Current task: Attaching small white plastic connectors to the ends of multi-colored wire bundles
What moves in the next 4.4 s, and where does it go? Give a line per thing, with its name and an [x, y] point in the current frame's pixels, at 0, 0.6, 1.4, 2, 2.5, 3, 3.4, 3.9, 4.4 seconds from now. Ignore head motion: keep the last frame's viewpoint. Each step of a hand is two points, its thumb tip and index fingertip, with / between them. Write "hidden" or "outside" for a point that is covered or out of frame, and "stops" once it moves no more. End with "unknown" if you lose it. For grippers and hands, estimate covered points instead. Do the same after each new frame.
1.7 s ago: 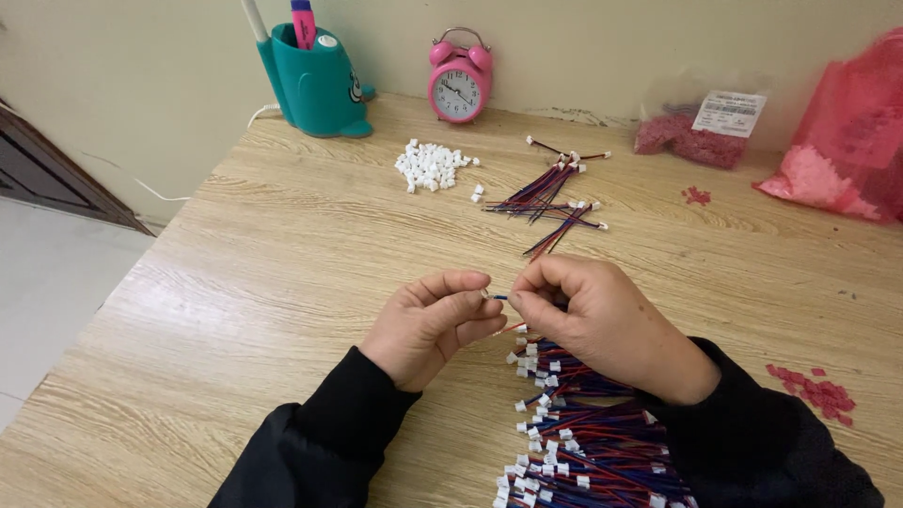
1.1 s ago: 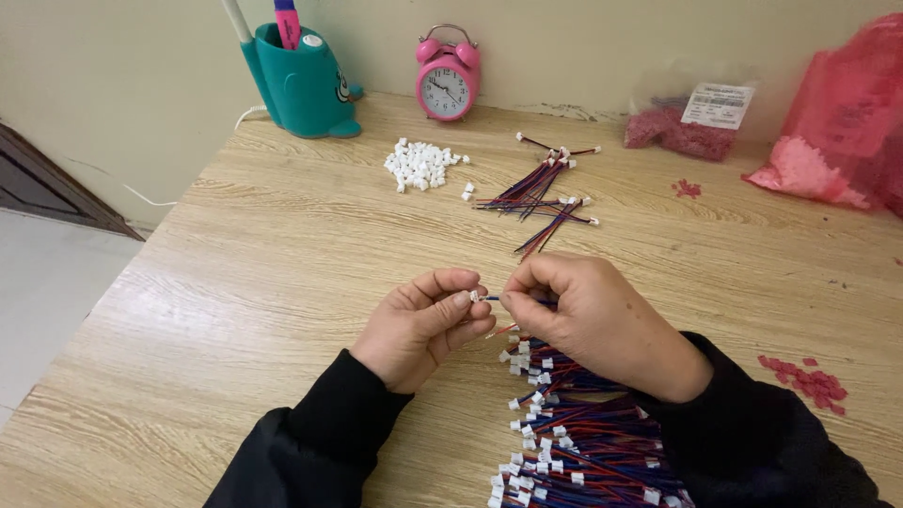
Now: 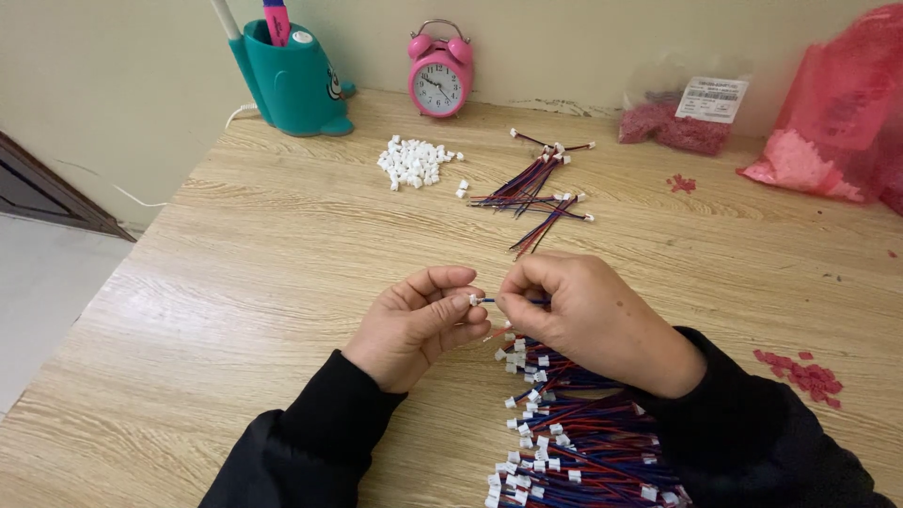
multi-colored wire bundle: [511, 301] [521, 305] [522, 294] [517, 293] [516, 294] [517, 295] [518, 295] [518, 300] [531, 299]
right hand: [501, 303]/[507, 307] [496, 305]/[510, 309] [493, 297]/[489, 304] [494, 294]/[515, 300] [494, 291]/[513, 302] [494, 293]/[514, 303] [498, 292]/[518, 305] [496, 292]/[517, 308] [516, 294]/[520, 291]

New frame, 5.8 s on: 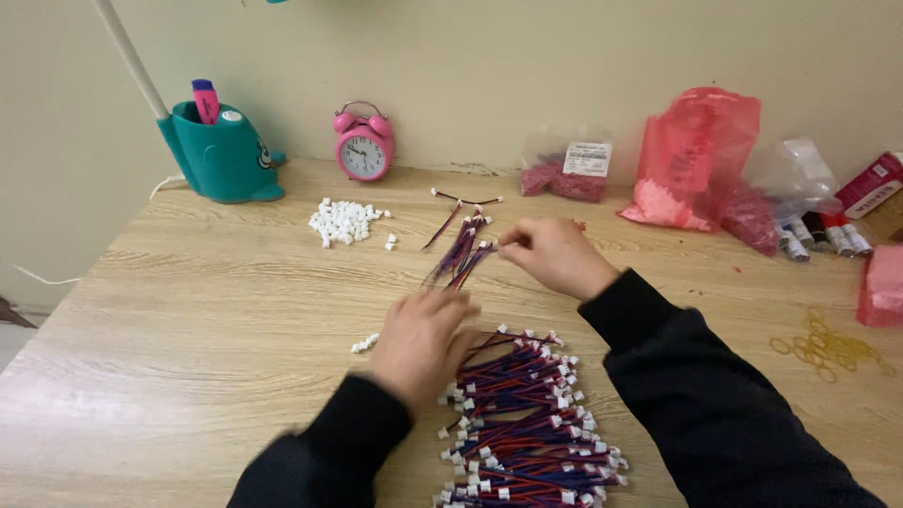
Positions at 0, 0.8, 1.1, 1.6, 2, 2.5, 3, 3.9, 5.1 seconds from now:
large pile of wires with white connectors: [519, 421] [519, 421] [519, 421] [519, 421] [528, 468] [532, 475] outside [856, 492] [856, 492]
multi-colored wire bundle: [474, 262] [497, 290] [497, 324] [481, 348] [466, 368] [488, 385] [463, 376] [477, 392] [493, 385]
small bunch of bare-ended wires: [457, 250] [457, 250] [457, 250] [457, 250] [457, 250] [457, 250] [457, 250] [457, 252] [509, 330]
left hand: [474, 332]/[478, 311] [490, 349]/[479, 330] [502, 416]/[492, 375] [443, 395]/[466, 363] [465, 378]/[476, 354] [490, 409]/[498, 353] [476, 393]/[489, 380] [483, 392]/[487, 402] [500, 390]/[507, 399]
right hand: [502, 254]/[499, 249] [518, 297]/[512, 297] [532, 330]/[527, 323] [516, 466]/[489, 392] outside/[480, 505] outside/[508, 398] outside/[666, 469] [492, 277]/[469, 257] [504, 390]/[503, 388]

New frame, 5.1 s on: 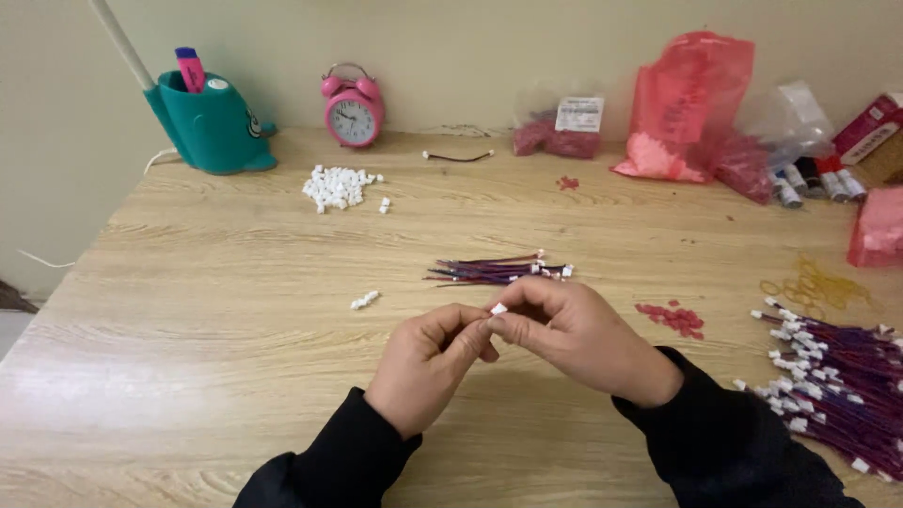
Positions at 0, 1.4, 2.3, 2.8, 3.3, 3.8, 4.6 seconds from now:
multi-colored wire bundle: [483, 319] [465, 317] [467, 312] [466, 339] [472, 334] stops
left hand: [489, 322]/[497, 332] [447, 318]/[452, 318] [440, 312]/[448, 314] [419, 338]/[421, 325] [377, 302]/[372, 286] [419, 311]/[423, 299] [432, 325]/[443, 324]
right hand: [493, 321]/[493, 321] [471, 313]/[470, 323] [470, 304]/[464, 308] [457, 341]/[462, 348] [466, 331]/[462, 339] [463, 328]/[462, 336] [465, 332]/[466, 345]

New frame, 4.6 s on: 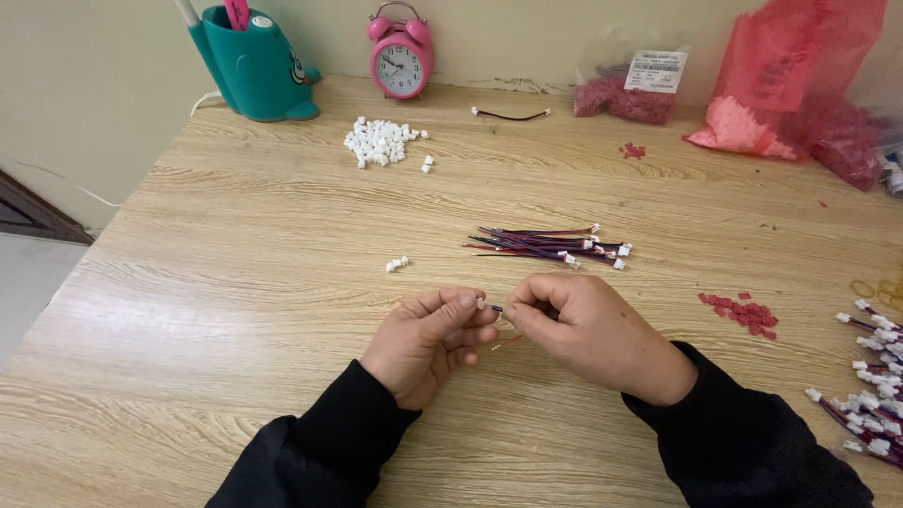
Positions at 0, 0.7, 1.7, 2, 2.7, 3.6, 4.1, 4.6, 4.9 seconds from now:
multi-colored wire bundle: [519, 312] [524, 314] [538, 317] [538, 316] [537, 318] [533, 311] stops
right hand: [508, 308]/[507, 322] [511, 311]/[513, 325] [514, 319]/[523, 328] [513, 318]/[524, 329] [514, 314]/[529, 330] [509, 306]/[520, 321] stops

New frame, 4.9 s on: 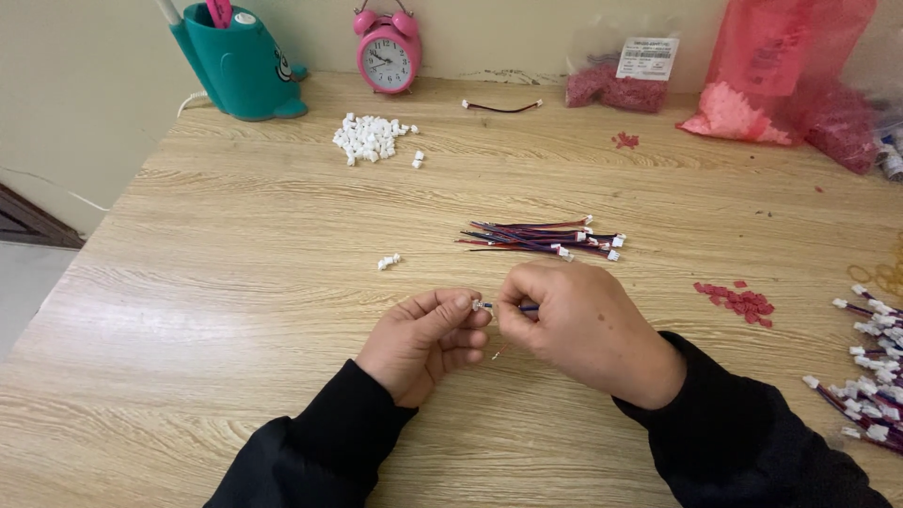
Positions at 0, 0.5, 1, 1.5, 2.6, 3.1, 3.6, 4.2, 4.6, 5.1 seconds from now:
left hand: [466, 297]/[478, 300] [469, 299]/[480, 300] [467, 299]/[481, 302] [465, 299]/[478, 302] [469, 297]/[475, 295] [474, 298]/[478, 298] [475, 298]/[477, 300] [454, 290]/[464, 283] [460, 294]/[472, 290] [463, 296]/[474, 292]

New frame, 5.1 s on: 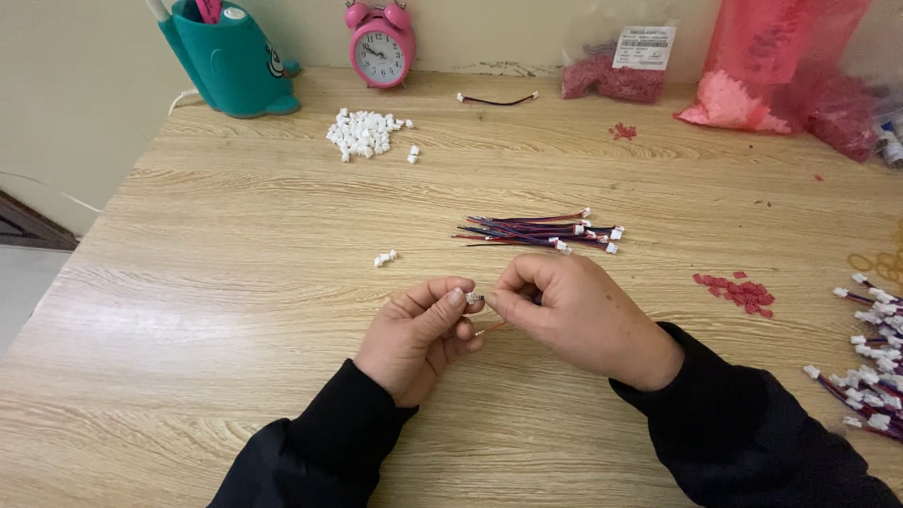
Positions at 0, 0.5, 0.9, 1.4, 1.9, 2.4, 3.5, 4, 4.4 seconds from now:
multi-colored wire bundle: [519, 296] [523, 299] [522, 302] [513, 300] [502, 291] [500, 288] [506, 300] [532, 328] [531, 347]
small white plastic connector: [471, 298] [473, 300] [475, 301] [473, 302] [460, 288] [460, 289] [472, 296] [477, 321] [470, 341]
left hand: [460, 292]/[470, 288] [464, 294]/[472, 288] [467, 294]/[473, 288] [468, 296]/[473, 291] [450, 283]/[461, 280] [449, 284]/[460, 282] [464, 292]/[470, 286] [476, 321]/[480, 318] [469, 315]/[472, 308]
right hand: [493, 296]/[498, 305] [495, 298]/[502, 303] [493, 302]/[502, 309] [485, 302]/[490, 309] [475, 305]/[475, 304] [474, 303]/[486, 304] [476, 299]/[494, 302] [598, 248]/[595, 244] [548, 256]/[558, 243]

